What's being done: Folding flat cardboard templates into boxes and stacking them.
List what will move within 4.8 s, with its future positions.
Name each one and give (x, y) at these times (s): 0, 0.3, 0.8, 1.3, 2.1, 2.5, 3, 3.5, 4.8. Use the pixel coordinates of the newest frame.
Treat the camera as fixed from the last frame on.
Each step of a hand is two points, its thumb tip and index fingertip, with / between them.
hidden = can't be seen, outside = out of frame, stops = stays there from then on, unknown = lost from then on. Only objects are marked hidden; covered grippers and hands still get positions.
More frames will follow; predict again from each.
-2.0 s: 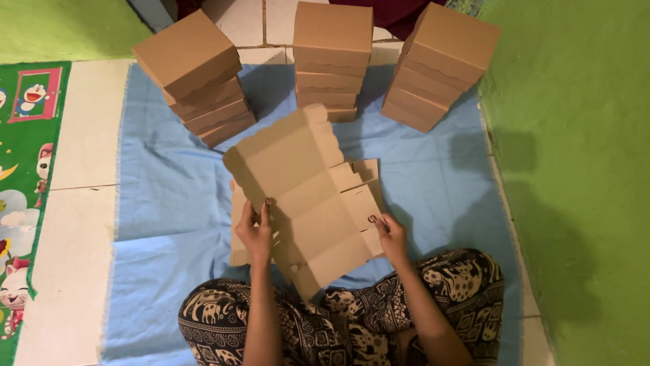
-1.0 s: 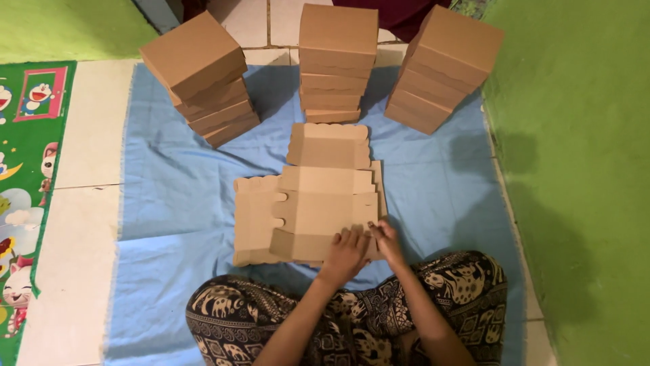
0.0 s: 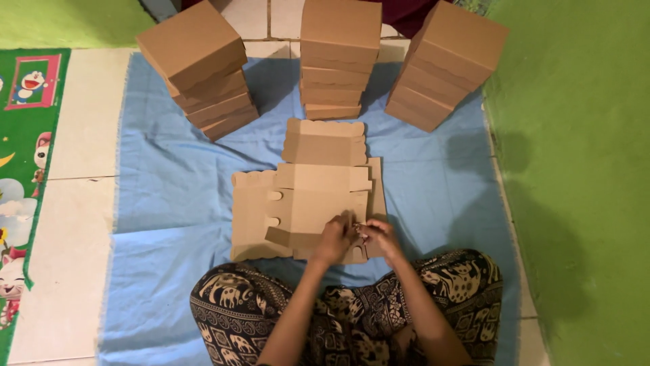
brown cardboard box template: (323, 193) (321, 193) (321, 192) (323, 193) (323, 193) (323, 193) (323, 194) (327, 194) (346, 185)
left hand: (358, 231)/(356, 232) (351, 231)/(353, 228) (348, 228)/(353, 224) (354, 228)/(354, 226) (352, 228)/(353, 223) (348, 227)/(351, 224) (345, 233)/(356, 223) (297, 217)/(278, 200) (310, 235)/(310, 236)
right hand: (361, 225)/(364, 225) (362, 225)/(363, 225) (362, 224)/(362, 224) (363, 223)/(363, 222) (367, 227)/(368, 224) (364, 230)/(367, 226) (359, 229)/(363, 226) (365, 229)/(369, 234) (337, 228)/(344, 231)

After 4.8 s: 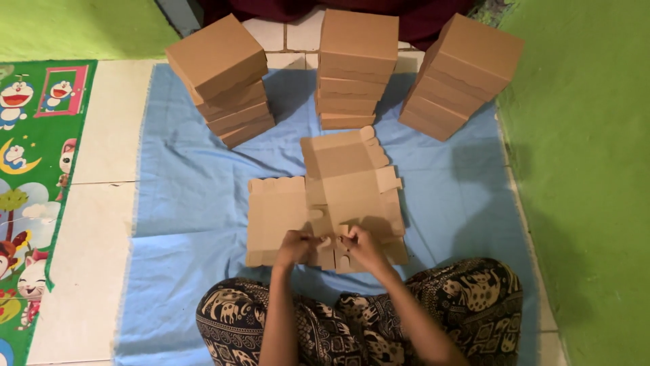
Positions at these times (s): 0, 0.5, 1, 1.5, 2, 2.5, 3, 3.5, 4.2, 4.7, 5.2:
brown cardboard box template: (352, 195) (350, 196) (354, 195) (358, 195) (358, 195) (356, 195) (354, 198) (352, 201) (350, 204) (351, 210) (335, 219)
left hand: (316, 245)/(316, 246) (324, 246)/(326, 240) (328, 242)/(329, 238) (328, 243)/(329, 238) (331, 243)/(329, 238) (332, 244)/(330, 238) (335, 248)/(332, 240) (337, 246)/(331, 245) (313, 241)/(310, 240) (338, 236)/(341, 221) (359, 219)/(354, 196)
right hand: (343, 238)/(351, 241) (346, 236)/(346, 236) (344, 234)/(344, 231) (345, 234)/(346, 229) (341, 235)/(347, 228) (343, 235)/(347, 229) (344, 242)/(343, 234) (353, 244)/(342, 233) (382, 226)/(387, 208) (377, 243)/(383, 204) (359, 262)/(356, 232)

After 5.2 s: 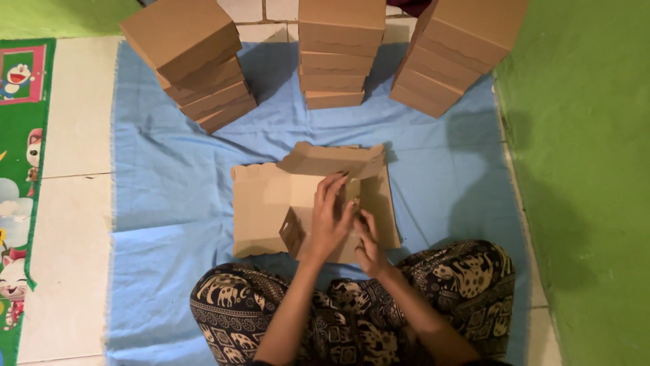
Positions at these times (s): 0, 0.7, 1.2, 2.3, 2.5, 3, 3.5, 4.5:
brown cardboard box template: (330, 201) (338, 194) (340, 195) (341, 196) (341, 196) (340, 192) (340, 193) (355, 191)
left hand: (355, 201)/(350, 178) (352, 211)/(354, 209) (359, 218)/(359, 216) (359, 219)/(361, 215) (360, 219)/(360, 216) (364, 221)/(365, 216) (364, 223)/(366, 215) (317, 204)/(304, 190)
right hand: (355, 242)/(351, 213) (373, 205)/(371, 213) (369, 208)/(372, 216) (371, 207)/(377, 211) (369, 208)/(375, 210) (369, 207)/(373, 209) (368, 207)/(372, 210) (383, 209)/(385, 207)

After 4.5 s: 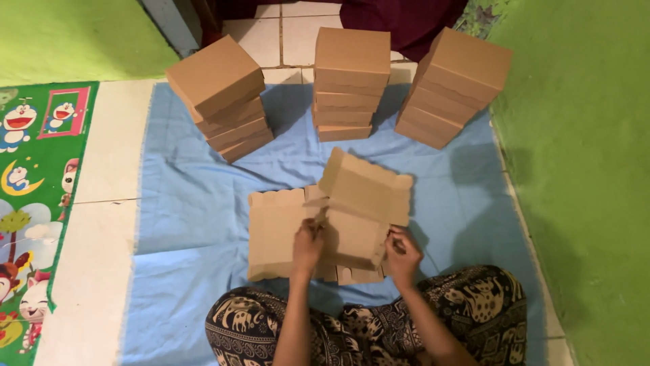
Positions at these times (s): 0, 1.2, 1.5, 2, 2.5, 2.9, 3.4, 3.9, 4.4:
brown cardboard box template: (361, 219) (372, 211) (374, 211) (363, 205) (362, 208) (373, 204) (371, 206) (372, 207) (376, 212)
left hand: (323, 231)/(311, 218) (345, 235)/(334, 219) (342, 231)/(334, 216) (330, 229)/(327, 219) (334, 220)/(328, 229) (338, 221)/(337, 225) stops
right hand: (388, 236)/(390, 234) (323, 216)/(328, 204) (331, 211)/(331, 199) (344, 208)/(342, 199) (341, 228)/(342, 225) (352, 225)/(345, 223) (354, 213)/(351, 207) (354, 231)/(351, 225) (353, 228)/(355, 224)

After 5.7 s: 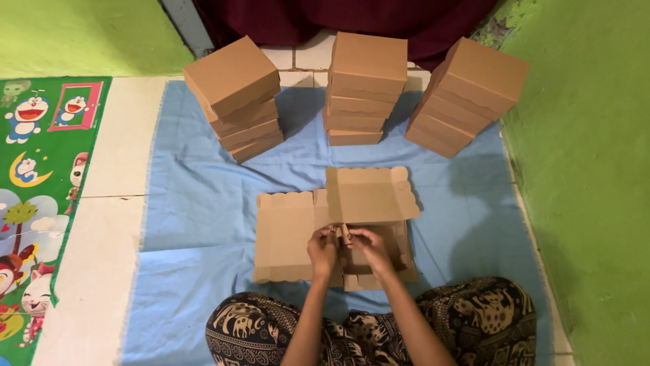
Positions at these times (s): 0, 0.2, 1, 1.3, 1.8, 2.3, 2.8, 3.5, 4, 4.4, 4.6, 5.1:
left hand: (332, 232)/(332, 233) (331, 232)/(333, 233) (339, 233)/(335, 233) (340, 234)/(337, 234) (339, 236)/(335, 235) (339, 233)/(334, 233) (340, 234)/(334, 230) (338, 235)/(334, 235) (343, 234)/(339, 235) stops
right hand: (350, 238)/(349, 230) (352, 237)/(352, 232) (351, 237)/(353, 235) (353, 236)/(352, 231) (353, 223)/(349, 220) (355, 239)/(353, 236) stops

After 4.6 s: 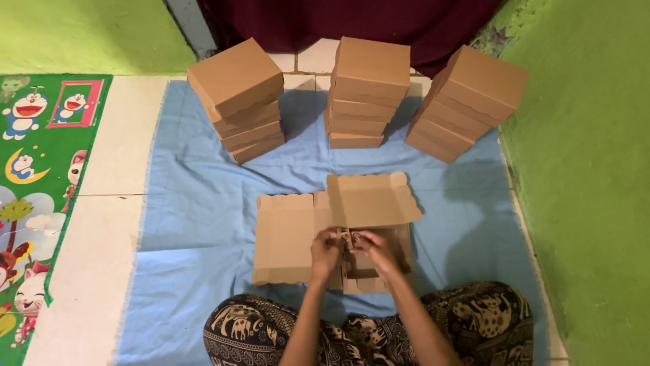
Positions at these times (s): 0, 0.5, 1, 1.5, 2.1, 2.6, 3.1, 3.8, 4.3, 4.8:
brown cardboard box template: (374, 227) (375, 227) (375, 228) (356, 222) (357, 229) (347, 240) (338, 235) (348, 242) stops
left hand: (344, 239)/(341, 237) (348, 240)/(344, 238) (347, 241)/(345, 241) (320, 244)/(322, 221) (352, 240)/(340, 234) (362, 263)/(358, 251) (367, 259)/(369, 246) (375, 262)/(377, 258) (377, 263)/(378, 257) (380, 260)/(381, 259)
right hand: (357, 240)/(356, 235) (354, 241)/(355, 234) (353, 244)/(354, 238) (395, 213)/(420, 209) (405, 242)/(408, 234) (389, 263)/(387, 257) (385, 267)/(385, 260) (391, 260)/(392, 256) (392, 259)/(393, 257) (396, 256)/(392, 253)

